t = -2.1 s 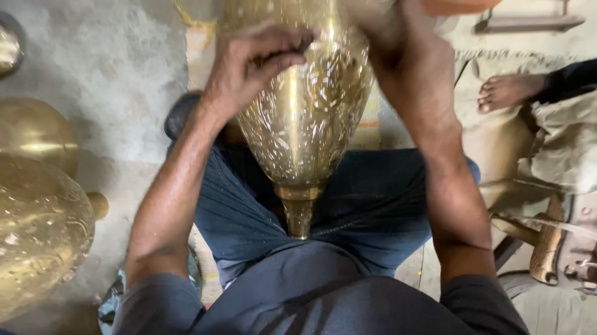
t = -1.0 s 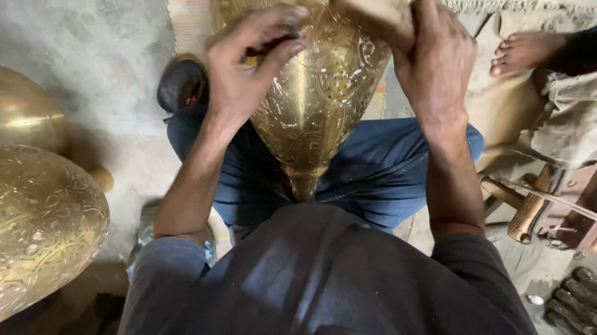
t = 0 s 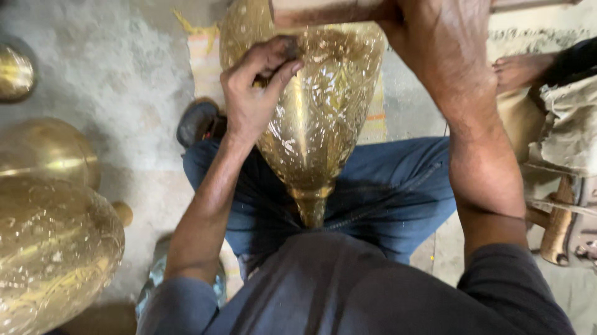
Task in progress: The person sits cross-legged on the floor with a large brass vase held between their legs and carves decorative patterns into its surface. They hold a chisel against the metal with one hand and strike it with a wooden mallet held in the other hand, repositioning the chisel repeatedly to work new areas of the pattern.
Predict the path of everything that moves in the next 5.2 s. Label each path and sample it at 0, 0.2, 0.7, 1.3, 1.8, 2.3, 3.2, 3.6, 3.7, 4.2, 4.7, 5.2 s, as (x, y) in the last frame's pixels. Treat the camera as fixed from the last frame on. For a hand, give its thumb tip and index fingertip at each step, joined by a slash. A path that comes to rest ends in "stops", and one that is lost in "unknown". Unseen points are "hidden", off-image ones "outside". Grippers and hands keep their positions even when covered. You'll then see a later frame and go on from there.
small metal chisel: (294, 50) (289, 51) (283, 48) (283, 36) (285, 33) (287, 42) (290, 54) (290, 58) (289, 56) (289, 64) (290, 69) (287, 55)
wooden stick mallet: (378, 7) (377, 4) outside outside outside (378, 3) (388, 22) (382, 34) (380, 7) (386, 10) (383, 17) (373, 12)
left hand: (298, 65)/(285, 43) (295, 67)/(282, 41) (289, 67)/(278, 44) (289, 52)/(280, 40) (296, 46)/(285, 17) (295, 55)/(286, 27) (293, 73)/(286, 43) (293, 75)/(284, 46) (294, 76)/(285, 46) (294, 83)/(285, 53) (293, 88)/(286, 58) (291, 77)/(282, 48)
right hand: (383, 15)/outside (380, 20)/outside (358, 7)/outside outside outside unknown

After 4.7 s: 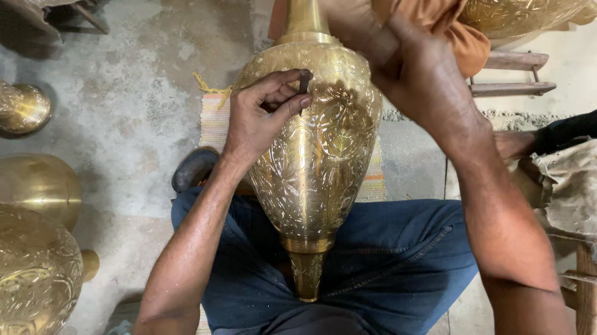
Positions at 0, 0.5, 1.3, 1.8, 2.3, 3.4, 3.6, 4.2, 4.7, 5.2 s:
small metal chisel: (304, 84) (302, 74) (301, 73) (300, 70) (297, 68) (296, 65) (297, 65) (295, 70) (296, 66) hidden
wooden stick mallet: (382, 45) (374, 43) (376, 49) (368, 35) (368, 26) (369, 11) (363, 29) (365, 46) (366, 39) (356, 46)
left hand: (306, 100)/(302, 75) (304, 92)/(299, 68) (304, 85)/(298, 64) (301, 87)/(297, 69) (299, 82)/(293, 60) (297, 80)/(293, 60) stops
right hand: (377, 65)/(381, 49) (372, 57)/(378, 37) (372, 49)/(379, 35) (367, 41)/(374, 30) (359, 42)/(369, 18) (358, 33)/(369, 16) (360, 45)/(367, 18) (361, 44)/(369, 25) (359, 51)/(369, 34) (356, 53)/(369, 32)

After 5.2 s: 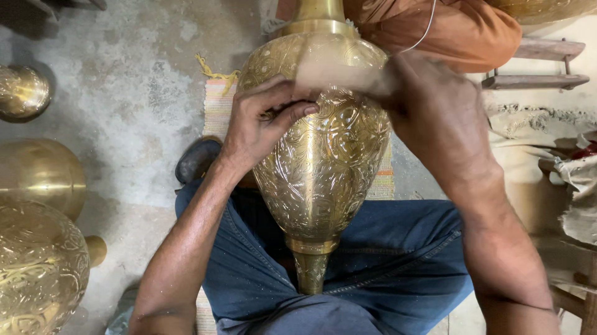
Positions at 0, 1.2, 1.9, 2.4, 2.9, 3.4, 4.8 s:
small metal chisel: hidden (208, 87) (349, 88) (343, 91) (339, 98) (345, 93) (350, 91)
wooden stick mallet: (387, 80) (416, 88) (416, 55) (409, 77) (417, 89) (416, 81) (465, 65)
left hand: (310, 109)/(313, 91) (215, 77)/(216, 79) (345, 107)/(346, 83) (338, 111)/(337, 87) (339, 111)/(337, 93) (340, 109)/(338, 95) (343, 112)/(347, 89)
right hand: (386, 86)/(404, 66) (389, 82)/(388, 77) (399, 78)/(427, 31) (393, 87)/(412, 56) (406, 83)/(431, 79) (400, 82)/(423, 62) (424, 74)/(433, 65)

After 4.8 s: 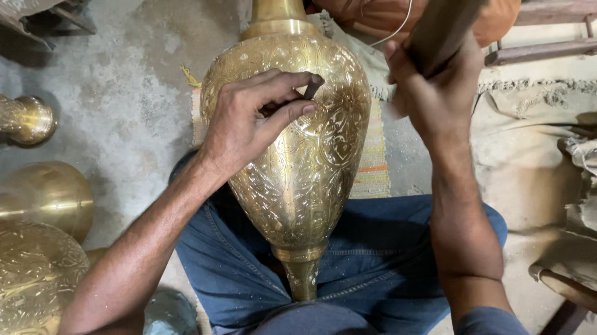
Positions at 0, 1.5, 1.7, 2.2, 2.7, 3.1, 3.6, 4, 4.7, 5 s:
small metal chisel: (312, 88) (318, 89) (318, 90) (318, 91) (320, 91) (321, 92) (289, 58) (310, 85) (304, 85) (309, 82)
wooden stick mallet: (434, 47) (410, 49) (391, 56) (418, 47) (414, 47) (398, 55) (393, 47) (379, 61) (382, 69) (385, 57)
left hand: (307, 111)/(309, 86) (310, 115)/(316, 87) (309, 112)/(313, 85) (310, 111)/(318, 86) (306, 114)/(316, 88) (307, 115)/(317, 90) (301, 89)/(303, 74) (301, 102)/(305, 76) stops
right hand: (391, 61)/(399, 50) (369, 75)/(385, 59) (363, 66)/(380, 56) (374, 66)/(390, 55) (366, 65)/(377, 73) (375, 55)/(383, 48) (388, 53)/(404, 42) (366, 69)/(378, 27) (374, 59)/(387, 46) (373, 61)/(389, 54)

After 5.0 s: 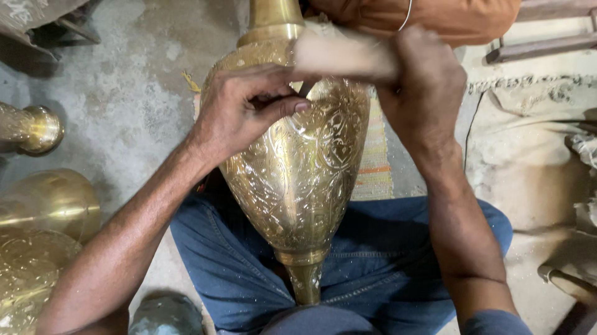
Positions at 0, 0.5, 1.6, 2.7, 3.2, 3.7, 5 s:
small metal chisel: (307, 87) (307, 88) (313, 87) (313, 91) (314, 91) (316, 90) (162, 47)
wooden stick mallet: (382, 61) (381, 62) (420, 49) (381, 67) (387, 64) (411, 53) (400, 59)
left hand: (301, 108)/(303, 84) (302, 109)/(306, 81) (305, 108)/(313, 81) (307, 109)/(316, 81) (305, 110)/(316, 86) (305, 112)/(315, 89) (188, 60)/(182, 39)
right hand: (370, 65)/(385, 58) (369, 70)/(383, 61) (378, 65)/(396, 34) (375, 66)/(388, 52) (370, 68)/(390, 48) (378, 63)/(387, 54) (363, 57)/(378, 57)

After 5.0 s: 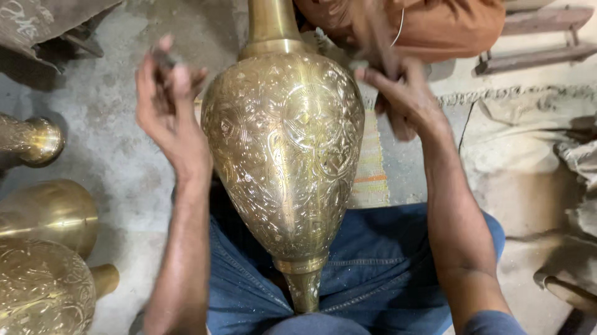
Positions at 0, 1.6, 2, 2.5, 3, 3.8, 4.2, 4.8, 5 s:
small metal chisel: (165, 62) (263, 112) (273, 94) (274, 94) (279, 98) (275, 91) (277, 94) (276, 90) (277, 89)
wooden stick mallet: (390, 73) (369, 84) (379, 43) (361, 6) (356, 15) (347, 29) (356, 32) (355, 18) (354, 14)
left hand: (190, 74)/(184, 54) (278, 116)/(251, 98) (285, 107)/(266, 87) (286, 107)/(266, 82) stops
right hand: (356, 70)/(370, 70) (369, 87)/(371, 65) (356, 46)/(370, 31) (346, 33)/(361, 5) unknown

